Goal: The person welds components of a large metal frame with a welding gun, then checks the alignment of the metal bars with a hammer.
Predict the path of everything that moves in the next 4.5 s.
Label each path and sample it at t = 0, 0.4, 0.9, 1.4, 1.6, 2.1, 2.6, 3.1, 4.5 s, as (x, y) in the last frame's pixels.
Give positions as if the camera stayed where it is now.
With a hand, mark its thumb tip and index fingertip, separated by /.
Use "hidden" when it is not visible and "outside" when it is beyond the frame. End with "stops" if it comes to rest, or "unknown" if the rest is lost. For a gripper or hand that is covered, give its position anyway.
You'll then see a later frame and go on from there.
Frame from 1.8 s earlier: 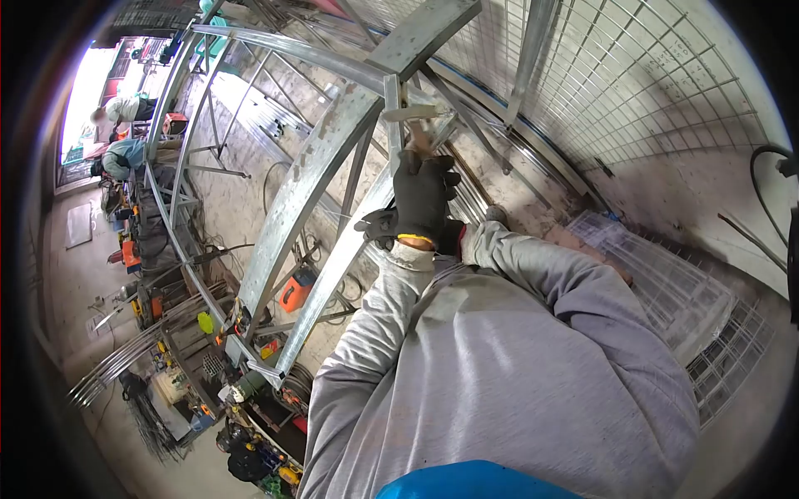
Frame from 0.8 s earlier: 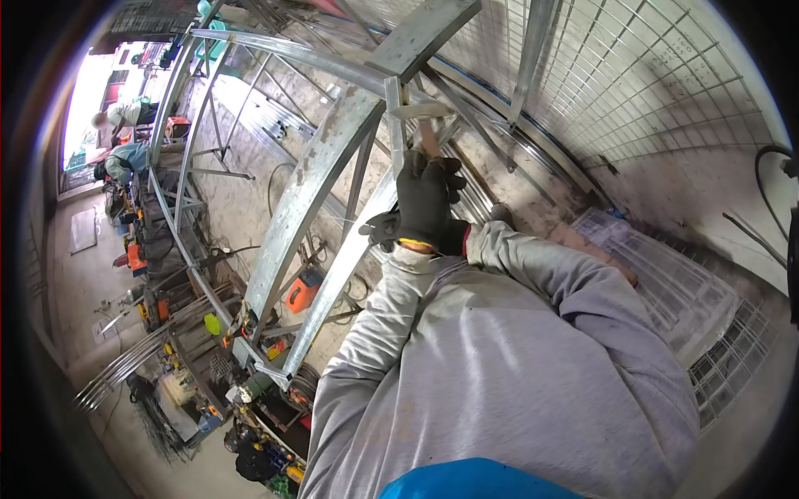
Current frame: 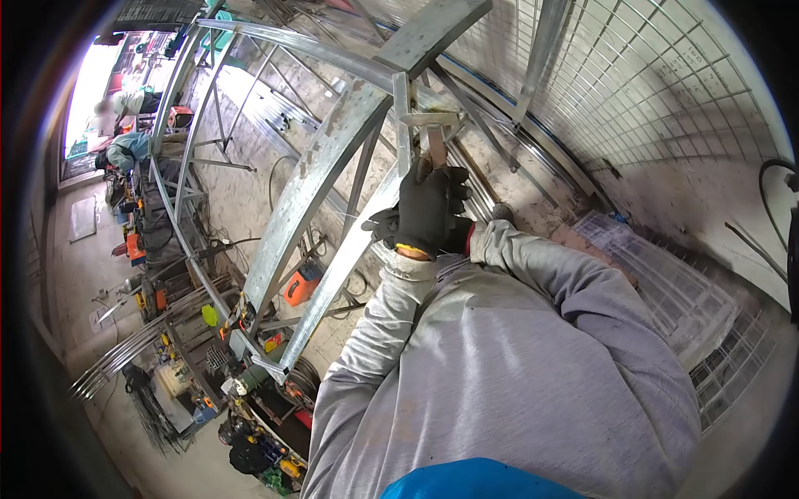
hammer with wooden handle: (436, 140) (426, 138) (411, 132) (445, 129) (427, 130) (425, 132) (435, 132) (450, 133) (408, 133)

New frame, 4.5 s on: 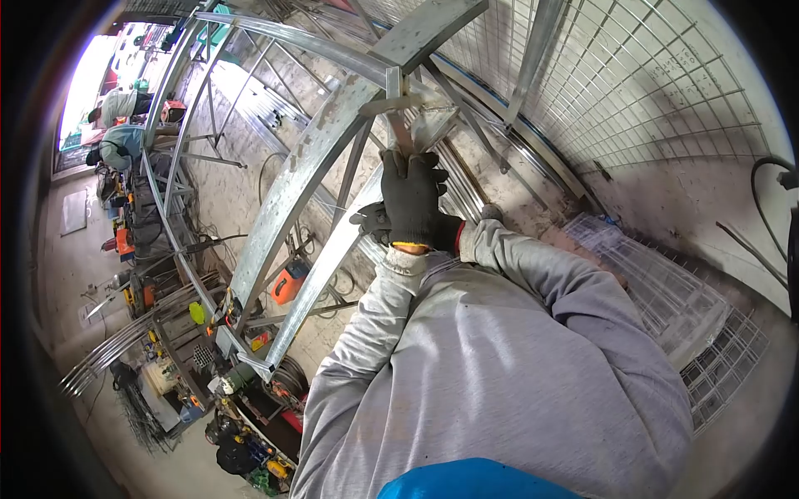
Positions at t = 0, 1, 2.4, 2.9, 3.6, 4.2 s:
hammer with wooden handle: (399, 126) (443, 131) (432, 128) (300, 151) (264, 253) (272, 247)
left hand: (424, 157)/(426, 149) (445, 172)/(446, 168) (438, 154)/(445, 159) (324, 184)/(328, 173) (278, 271)/(277, 271) (279, 264)/(275, 260)

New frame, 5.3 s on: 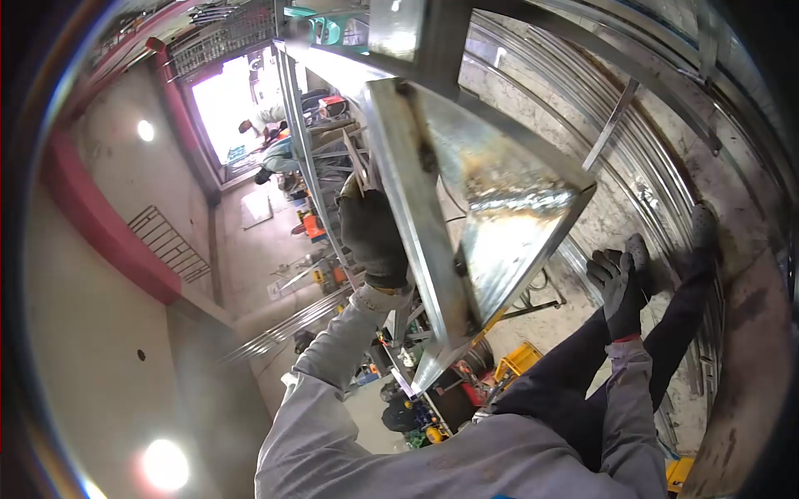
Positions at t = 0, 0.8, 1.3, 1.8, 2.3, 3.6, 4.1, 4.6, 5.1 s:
hammer with wooden handle: (357, 165) (376, 155) (389, 149) (353, 188) (386, 413) (465, 424) (537, 375) (553, 342) (554, 345)
thin welding rod: hidden hidden hidden hidden hidden (410, 387) (401, 393) (416, 374) (430, 355)
left hand: (379, 190)/(371, 177) (395, 176)/(383, 166) (389, 183)/(374, 175) (359, 208)/(352, 195) (385, 419)/(393, 409) (464, 420)/(462, 416) (534, 368)/(534, 365) (550, 342)/(554, 335) (551, 343)/(554, 335)
right hand: (631, 259)/(607, 252) (637, 258)/(618, 253) (653, 257)/(639, 247) unknown

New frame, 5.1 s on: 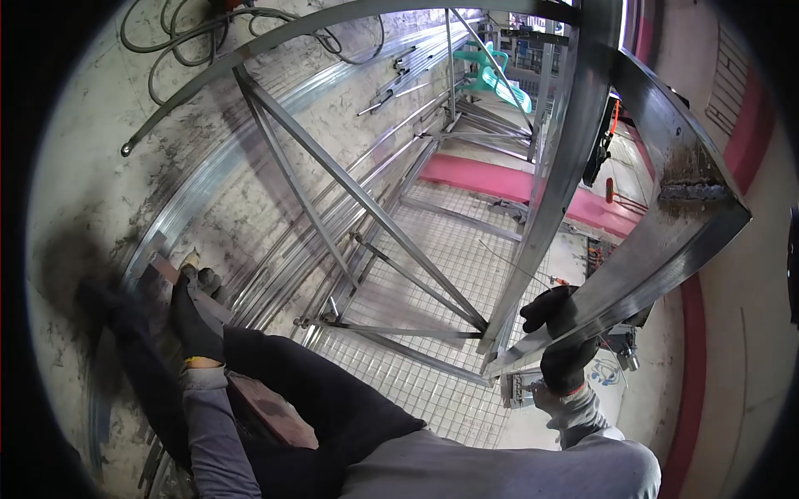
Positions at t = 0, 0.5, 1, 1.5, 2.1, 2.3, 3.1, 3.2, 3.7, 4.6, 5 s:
hammer with wooden handle: (172, 276) (173, 273) (161, 277) hidden (644, 31) (628, 8) (664, 47) (677, 62) (617, 10) (664, 57) (662, 56)
thin welding rod: (512, 262) (520, 268) (598, 347) (571, 349) (524, 368) (518, 368) (517, 348) (522, 350) (514, 344) (522, 349) (520, 347)
left hand: (183, 273)/(194, 266) (182, 273)/(192, 262) (180, 281)/(186, 273) (736, 88)/(691, 29) (649, 73)/(623, 27) (632, 54)/(604, 2) (675, 84)/(627, 38) (687, 100)/(643, 52) (617, 42)/(586, 8) (671, 91)/(638, 50) (671, 85)/(636, 52)
right hand: (597, 323)/(536, 305) (596, 337)/(538, 301) (594, 304)/(559, 315) (598, 311)/(565, 302) (535, 336)/(527, 328) (528, 343)/(519, 336) (521, 338)/(512, 334) (526, 339)/(519, 335) (515, 334)/(508, 329) (528, 337)/(514, 341) (525, 335)/(512, 338)

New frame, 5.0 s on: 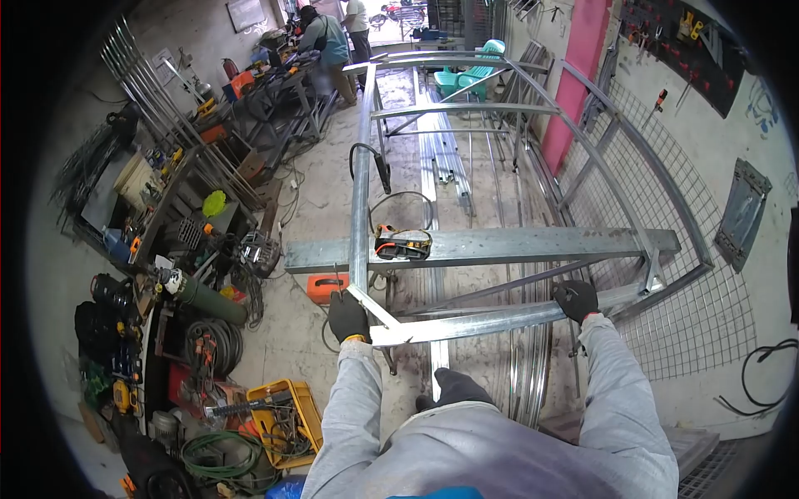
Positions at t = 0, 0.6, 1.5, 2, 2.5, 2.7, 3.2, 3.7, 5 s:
hammer with wooden handle: (338, 284) (340, 284) (336, 281) (335, 281) (301, 304) (314, 347) (342, 360) (352, 352) (350, 353)
left hand: (345, 292)/(345, 295) (347, 292)/(344, 292) (349, 296)/(348, 296) (346, 295)/(346, 296) (320, 304)/(317, 298) (328, 348)/(331, 342) (351, 373)/(359, 367) (362, 365)/(370, 363) (360, 364)/(370, 360)

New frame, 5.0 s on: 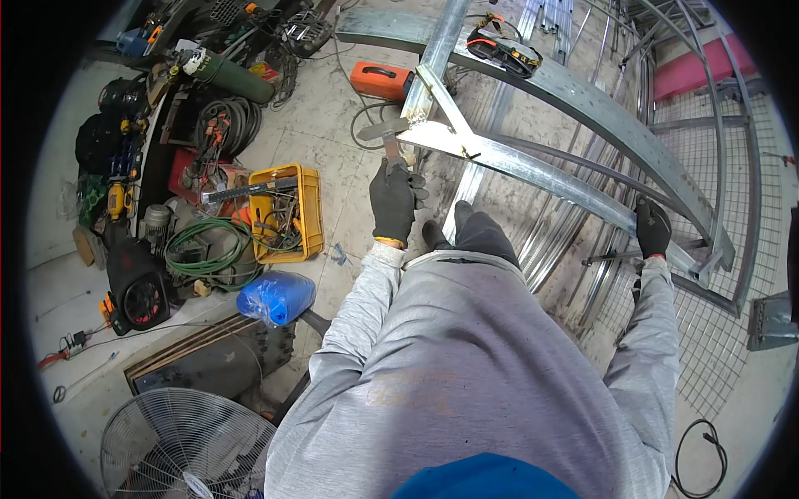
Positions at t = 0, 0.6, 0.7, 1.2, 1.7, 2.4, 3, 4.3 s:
hammer with wooden handle: (391, 146) (392, 145) (389, 145) (394, 144) (389, 145) (391, 146) (349, 145) (371, 150)
left hand: (399, 163)/(412, 162) (399, 162)/(412, 161) (399, 162)/(411, 161) (402, 161)/(415, 162) (397, 160)/(411, 162) (398, 163)/(410, 163) (358, 166)/(356, 159) (375, 176)/(368, 172)

